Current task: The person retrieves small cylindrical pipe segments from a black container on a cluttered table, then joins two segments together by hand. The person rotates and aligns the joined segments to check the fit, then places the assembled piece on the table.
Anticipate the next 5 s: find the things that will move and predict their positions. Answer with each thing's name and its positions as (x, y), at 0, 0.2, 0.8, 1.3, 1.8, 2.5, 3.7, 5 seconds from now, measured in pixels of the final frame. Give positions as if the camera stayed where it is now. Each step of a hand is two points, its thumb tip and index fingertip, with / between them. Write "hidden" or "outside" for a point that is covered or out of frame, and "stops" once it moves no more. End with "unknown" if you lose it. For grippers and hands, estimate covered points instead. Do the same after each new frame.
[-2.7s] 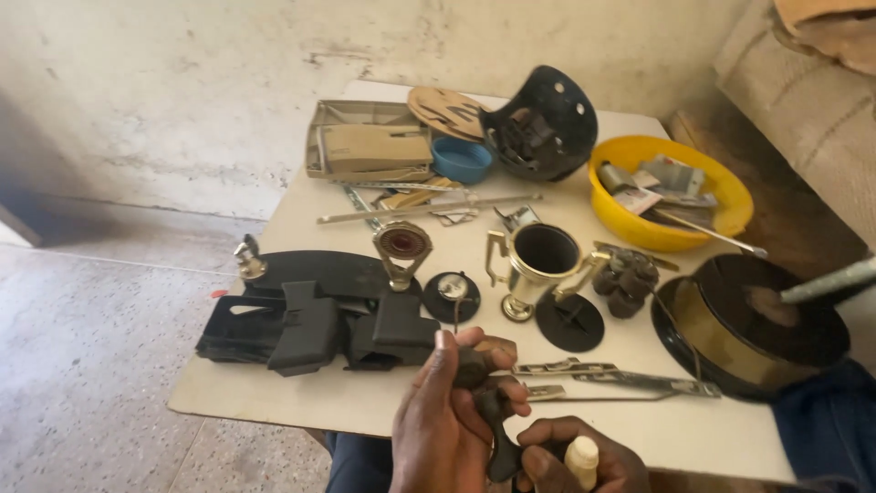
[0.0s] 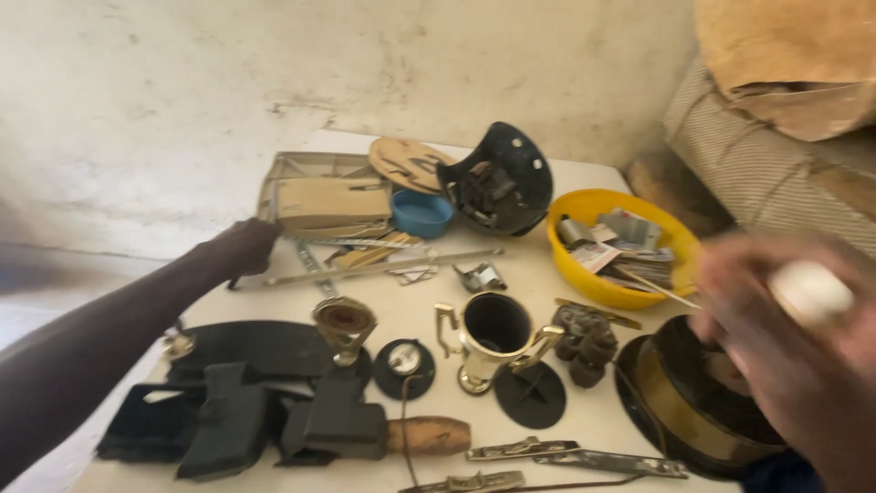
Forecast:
black crank handle: (235, 278) (244, 278) (264, 283) stops
cream pipe segment with raised ring: (808, 294) (624, 122) (497, 210) (504, 202) (599, 143) outside hidden hidden
cream grooved pipe segment: hidden hidden hidden (494, 199) (546, 122) outside hidden hidden
left hand: (264, 259)/(271, 246) (273, 265)/(272, 256) (281, 239)/(285, 213) (227, 371)/(238, 319) (244, 438)/(265, 410) outside unknown
right hand: (682, 226)/(693, 229) (584, 141)/(583, 143) (513, 220)/(490, 204) (502, 210)/(501, 209) (553, 129)/(541, 166) outside unknown

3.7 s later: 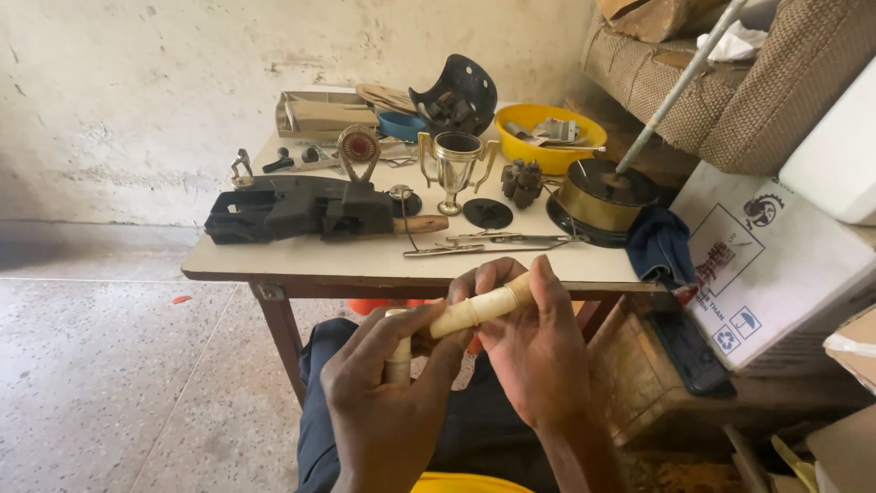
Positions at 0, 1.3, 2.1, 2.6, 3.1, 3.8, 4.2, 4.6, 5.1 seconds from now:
cream pipe segment with raised ring: (476, 310) (505, 333) (495, 354) (442, 373) (439, 379) (473, 390) (465, 367) (470, 392) (470, 388)
cream grooved pipe segment: (397, 351) (387, 340) (358, 314) (345, 308) (345, 315) (355, 342) (372, 332) (383, 340) (378, 337)
left hand: (463, 330)/(441, 312) (420, 354)/(420, 284) (342, 307)/(362, 251) (323, 301)/(337, 268) (332, 313)/(316, 281) (361, 336)/(336, 306) (363, 319)/(357, 310) (388, 332)/(364, 310) (397, 347)/(364, 269)
right hand: (541, 260)/(481, 301) (503, 350)/(508, 322) (485, 374)/(486, 329) (430, 386)/(437, 339) (429, 392)/(421, 352) (484, 373)/(464, 378) (460, 357)/(426, 366) (434, 390)/(452, 352) (436, 387)/(450, 356)

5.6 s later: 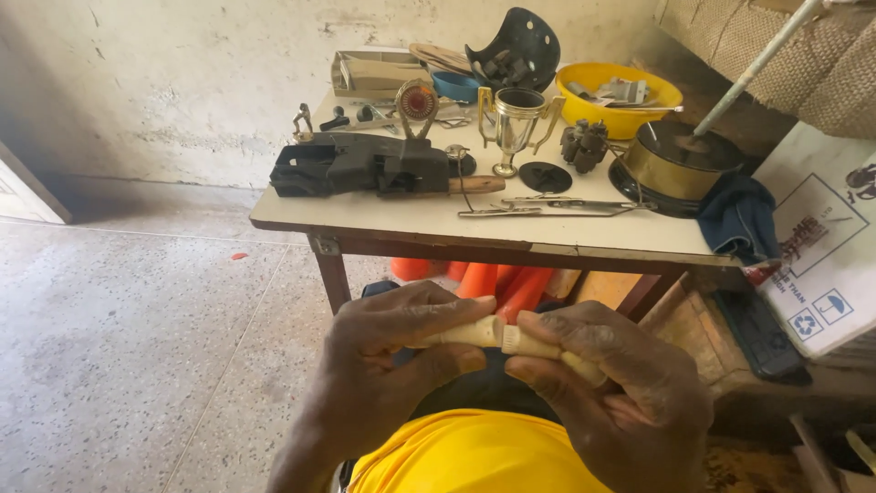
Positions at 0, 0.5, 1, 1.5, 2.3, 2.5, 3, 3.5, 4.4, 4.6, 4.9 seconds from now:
cream pipe segment with raised ring: (558, 352) (556, 355) (558, 340) (541, 348) (618, 332) (600, 348) (593, 349) (603, 354) (617, 378) (603, 373) (610, 376)
cream grooved pipe segment: (463, 333) (466, 339) (470, 338) (486, 348) (487, 336) (489, 334) (484, 335) (488, 341) (503, 358) (504, 367) (501, 355)
left hand: (484, 357)/(491, 301) (488, 355)/(506, 316) (513, 348)/(522, 310) (534, 361)/(539, 330) (540, 353)/(537, 317) (544, 353)/(542, 317) (541, 355)/(542, 318) (546, 358)/(543, 321) (565, 393)/(561, 340) (566, 406)/(564, 346) (565, 384)/(561, 345)
right hand: (509, 359)/(529, 314) (514, 355)/(528, 317) (531, 333)/(518, 316) (540, 327)/(511, 350) (592, 334)/(566, 302) (622, 338)/(559, 312) (585, 368)/(576, 334) (587, 358)/(566, 343) (598, 382)/(576, 363) (598, 361)/(582, 372) (594, 365)/(565, 374)

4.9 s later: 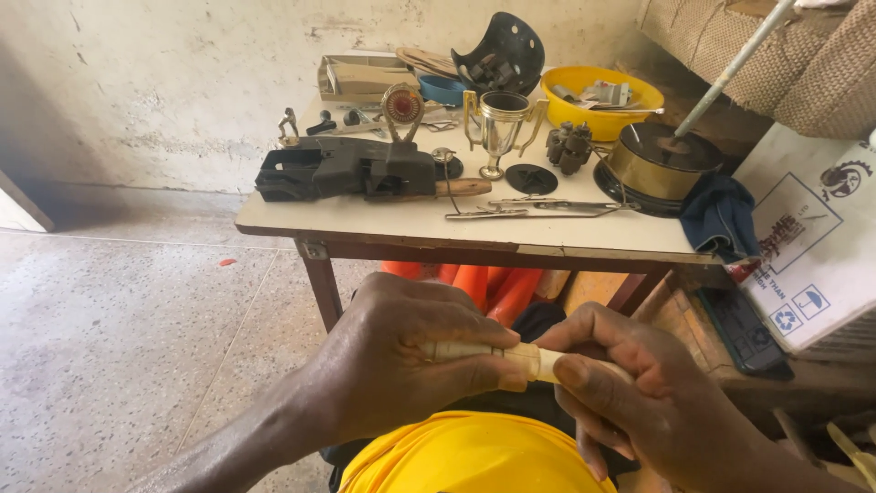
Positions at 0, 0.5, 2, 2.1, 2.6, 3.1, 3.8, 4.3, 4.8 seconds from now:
cream pipe segment with raised ring: (578, 370) (588, 366) (620, 329) (615, 328) (573, 358) (609, 357) (606, 352) (603, 379) (584, 368)
cream grooved pipe segment: (465, 351) (454, 352) (488, 328) (487, 325) (475, 320) (473, 329) (480, 327) (469, 340) (478, 333)
left hand: (526, 377)/(524, 339) (511, 376)/(507, 337) (523, 369)/(528, 310) (521, 360)/(530, 303) (537, 348)/(544, 329) (536, 339)/(542, 344) (548, 347)/(543, 335) (543, 358)/(536, 362) (543, 365)/(536, 352)
right hand: (561, 359)/(537, 369) (552, 382)/(559, 345) (586, 316)/(581, 320) (585, 307)/(580, 318) (550, 384)/(557, 321) (549, 373)/(546, 323) (542, 361)/(547, 338) (540, 397)/(549, 349) (533, 384)/(553, 337)

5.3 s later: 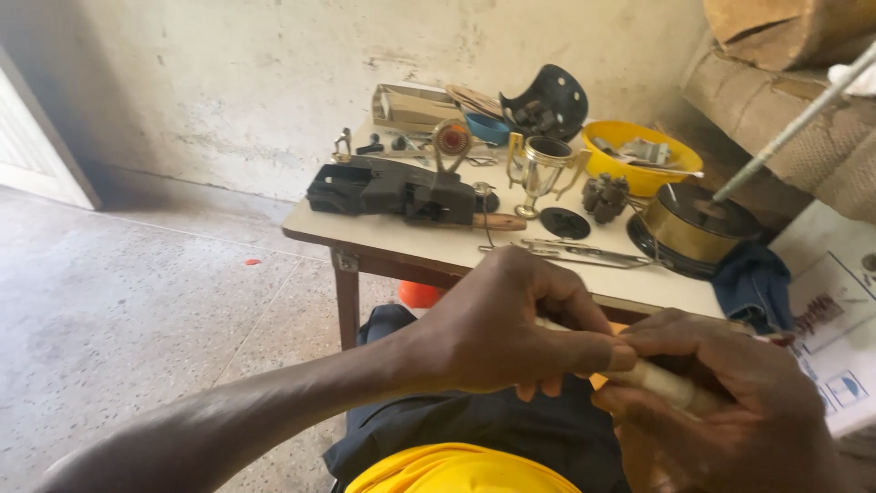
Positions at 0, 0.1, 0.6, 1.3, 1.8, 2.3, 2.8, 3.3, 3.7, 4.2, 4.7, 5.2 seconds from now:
cream pipe segment with raised ring: (671, 386) (674, 384) (663, 359) (666, 379) (644, 379) (634, 395) (619, 381) (642, 382) (635, 358) (710, 268) (712, 259) (723, 276)
cream grooved pipe segment: (553, 327) (574, 337) (556, 311) (549, 320) (545, 332) (541, 342) (548, 340) (548, 325) (541, 316) (613, 233) (584, 233) (571, 238)
left hand: (627, 357)/(608, 360) (627, 352)/(609, 353) (616, 351)/(602, 339) (623, 359)/(591, 349) (603, 361)/(580, 356) (594, 368)/(569, 366) (607, 371)/(593, 369) (597, 347)/(594, 344) (590, 337)/(581, 340) (648, 247)/(637, 246) (645, 258)/(632, 240) (638, 269)/(636, 243)
right hand: (608, 402)/(621, 341) (604, 398)/(621, 335) (611, 362)/(604, 325) (609, 387)/(605, 350) (592, 390)/(591, 334) (598, 406)/(600, 358) (605, 385)/(580, 380) (586, 393)/(597, 343) (579, 356)/(576, 334) (650, 272)/(646, 217) (650, 258)/(659, 218) (658, 268)/(657, 230)

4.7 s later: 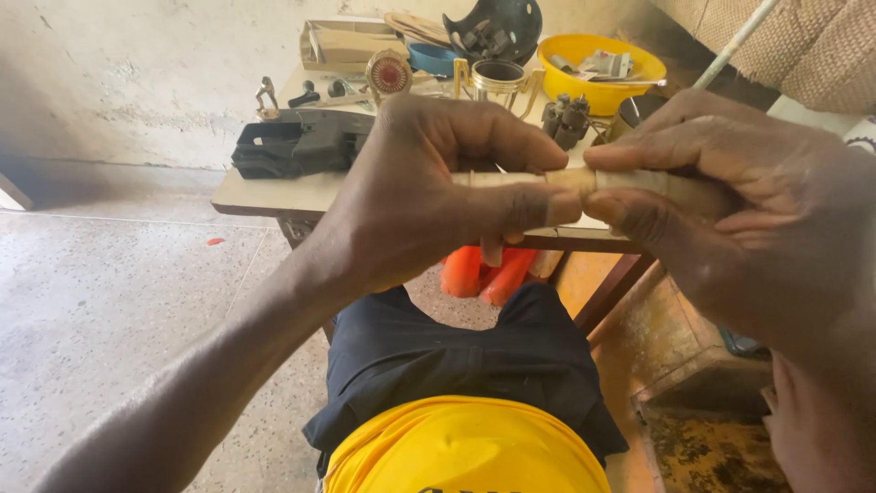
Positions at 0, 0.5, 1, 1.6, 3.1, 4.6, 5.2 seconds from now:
cream pipe segment with raised ring: (657, 190) (667, 211) (647, 255) (636, 208) (651, 219) (659, 219) (633, 207)
cream grooved pipe segment: (504, 181) (483, 190) (486, 265) (507, 259) (502, 273) (514, 268) (497, 266)
left hand: (573, 203)/(563, 181) (561, 220)/(561, 186) (544, 271)/(547, 250) (534, 249)/(543, 230) (552, 272)/(551, 242) (574, 277)/(556, 225) (551, 266)/(536, 222)
right hand: (588, 198)/(596, 148) (594, 211)/(592, 164) (588, 262)/(599, 238) (575, 199)/(623, 153) (584, 248)/(647, 174) (588, 246)/(647, 179) (619, 206)/(634, 146)

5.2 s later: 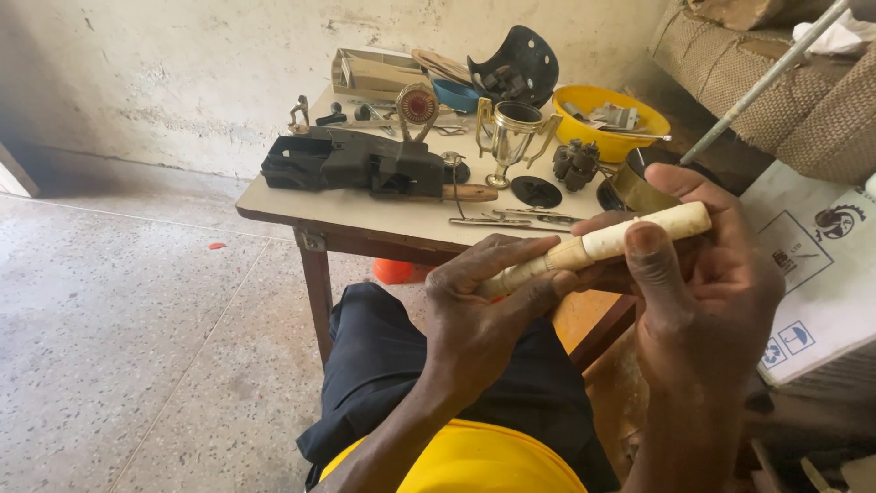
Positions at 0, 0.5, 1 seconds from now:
right hand: (637, 226)/(650, 178) (618, 235)/(649, 175) (616, 237)/(638, 206)

